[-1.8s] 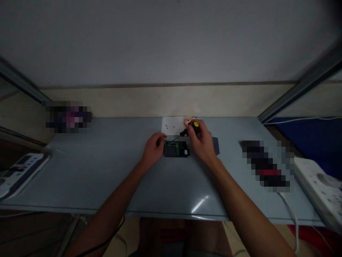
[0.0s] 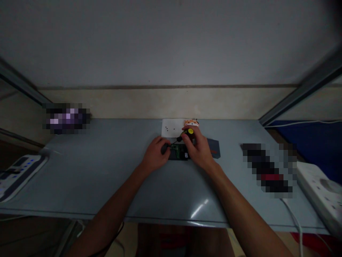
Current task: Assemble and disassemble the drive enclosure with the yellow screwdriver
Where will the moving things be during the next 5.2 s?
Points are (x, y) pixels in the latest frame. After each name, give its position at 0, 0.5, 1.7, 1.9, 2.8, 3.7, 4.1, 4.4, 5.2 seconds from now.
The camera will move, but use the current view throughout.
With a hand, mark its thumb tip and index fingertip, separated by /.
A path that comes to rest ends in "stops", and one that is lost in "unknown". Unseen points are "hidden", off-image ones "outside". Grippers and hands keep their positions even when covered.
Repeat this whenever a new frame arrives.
yellow and black screwdriver: (183, 136) (180, 138) (186, 135) (186, 136) (186, 134) (184, 135) (174, 129) (174, 131) (180, 131)
right hand: (182, 136)/(181, 131) (178, 138)/(177, 132) (188, 132)/(187, 127) (187, 133)/(187, 128) (186, 131)/(186, 127) (183, 132)/(183, 129) (170, 128)/(168, 124) (168, 132)/(169, 130) (186, 119)/(176, 118)

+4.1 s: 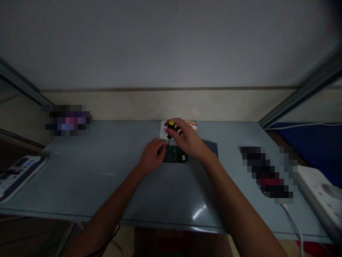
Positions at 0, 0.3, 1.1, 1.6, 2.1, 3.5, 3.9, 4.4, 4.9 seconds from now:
yellow and black screwdriver: (170, 131) (170, 134) (177, 133) (180, 134) (182, 135) (213, 141) (218, 153) (201, 152) (189, 157)
dark grey enclosure cover: (211, 148) (211, 148) (211, 148) (211, 148) (211, 148) (211, 148) (205, 150) (188, 154) (177, 154)
right hand: (167, 130)/(165, 127) (164, 135)/(166, 132) (182, 122)/(174, 120) (190, 119)/(180, 122) (185, 121)/(184, 128) (199, 137)/(197, 132) (213, 159)/(207, 143) (195, 160)/(187, 147) (185, 163)/(177, 148)

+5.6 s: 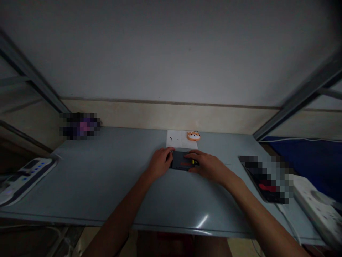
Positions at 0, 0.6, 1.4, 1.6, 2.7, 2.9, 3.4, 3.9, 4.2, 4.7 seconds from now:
yellow and black screwdriver: (196, 162) (199, 161) (195, 164) (197, 161) (196, 142) (200, 141) (209, 147) stops
drive enclosure base with green circuit board: (180, 166) (180, 167) hidden hidden (179, 156) (179, 155) (183, 157) stops
dark grey enclosure cover: (183, 160) (183, 159) (180, 161) (181, 161) (180, 151) (180, 150) (184, 152) stops
left hand: (171, 153)/(175, 150) (171, 154)/(175, 150) (171, 153)/(176, 149) (174, 156)/(177, 149) (172, 148)/(173, 152) (171, 146)/(173, 146) (186, 154)/(188, 151) (185, 154)/(188, 151) (185, 154)/(188, 151) (184, 156)/(189, 153)
right hand: (191, 169)/(183, 156) (193, 168)/(186, 159) (189, 171)/(184, 162) (191, 165)/(185, 156) (200, 137)/(194, 140) (209, 135)/(200, 139) (218, 138)/(215, 143) (215, 138)/(213, 143) stops

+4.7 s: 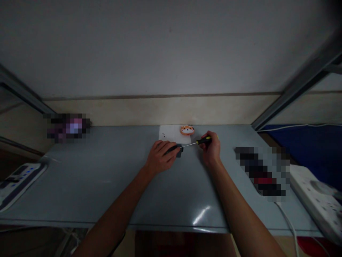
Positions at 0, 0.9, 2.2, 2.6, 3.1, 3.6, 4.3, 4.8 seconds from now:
yellow and black screwdriver: (201, 141) (186, 136) (190, 135) (192, 137) (190, 142) stops
left hand: (174, 152)/(180, 150) (174, 155)/(182, 149) (169, 151)/(171, 147) (173, 152)/(172, 141) (169, 151)/(170, 143) (166, 150)/(168, 145) stops
right hand: (208, 131)/(205, 137) (188, 133)/(185, 134) (201, 130)/(194, 133) (203, 130)/(199, 135) (199, 133)/(195, 138) stops

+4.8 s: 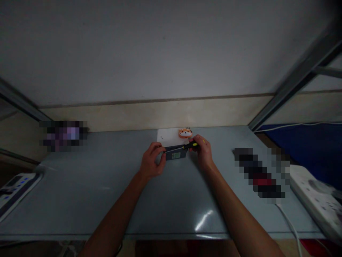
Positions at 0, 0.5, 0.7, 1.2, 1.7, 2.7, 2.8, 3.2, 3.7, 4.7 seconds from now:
yellow and black screwdriver: (186, 146) (187, 146) (188, 145) (194, 141) (194, 141) (195, 141) (195, 140) (189, 136) (179, 141) (187, 144)
dark grey enclosure cover: (174, 148) (174, 148) (174, 148) (174, 148) (173, 147) (177, 164) (177, 163) (174, 157) (174, 154) (172, 154)
left hand: (164, 154)/(166, 151) (164, 154)/(167, 153) (164, 155)/(167, 154) (167, 157)/(170, 153) (165, 151)/(165, 149) (175, 169)/(176, 149) (174, 167)/(174, 148) (168, 151)/(170, 152) (165, 150)/(167, 146) (170, 155)/(163, 147)
right hand: (194, 136)/(190, 142) (195, 136)/(191, 143) (197, 135)/(193, 142) (204, 134)/(201, 138) (204, 134)/(202, 138) (205, 133)/(203, 137) (205, 133)/(202, 137) (196, 132)/(193, 134) (182, 140)/(180, 138) (193, 138)/(190, 140)

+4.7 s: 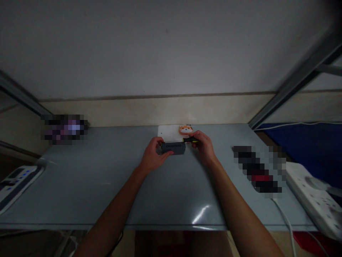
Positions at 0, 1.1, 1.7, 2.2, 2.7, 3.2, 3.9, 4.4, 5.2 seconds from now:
yellow and black screwdriver: (187, 140) (186, 140) (187, 140) (187, 140) (191, 137) (186, 134) (180, 135) (178, 137) (190, 134)
left hand: (171, 151)/(163, 142) (170, 150)/(164, 143) (171, 150)/(165, 145) (170, 149)/(166, 145) (170, 149)/(165, 147) (162, 146)/(165, 146) (159, 146)/(165, 146) (170, 155)/(176, 152) (168, 151)/(175, 143)
right hand: (194, 134)/(190, 137) (194, 136)/(191, 137) (194, 136)/(191, 138) (194, 136)/(191, 138) (199, 133)/(196, 135) (187, 134)/(188, 131) (182, 136)/(180, 132) (179, 138)/(178, 133) (196, 131)/(194, 133)

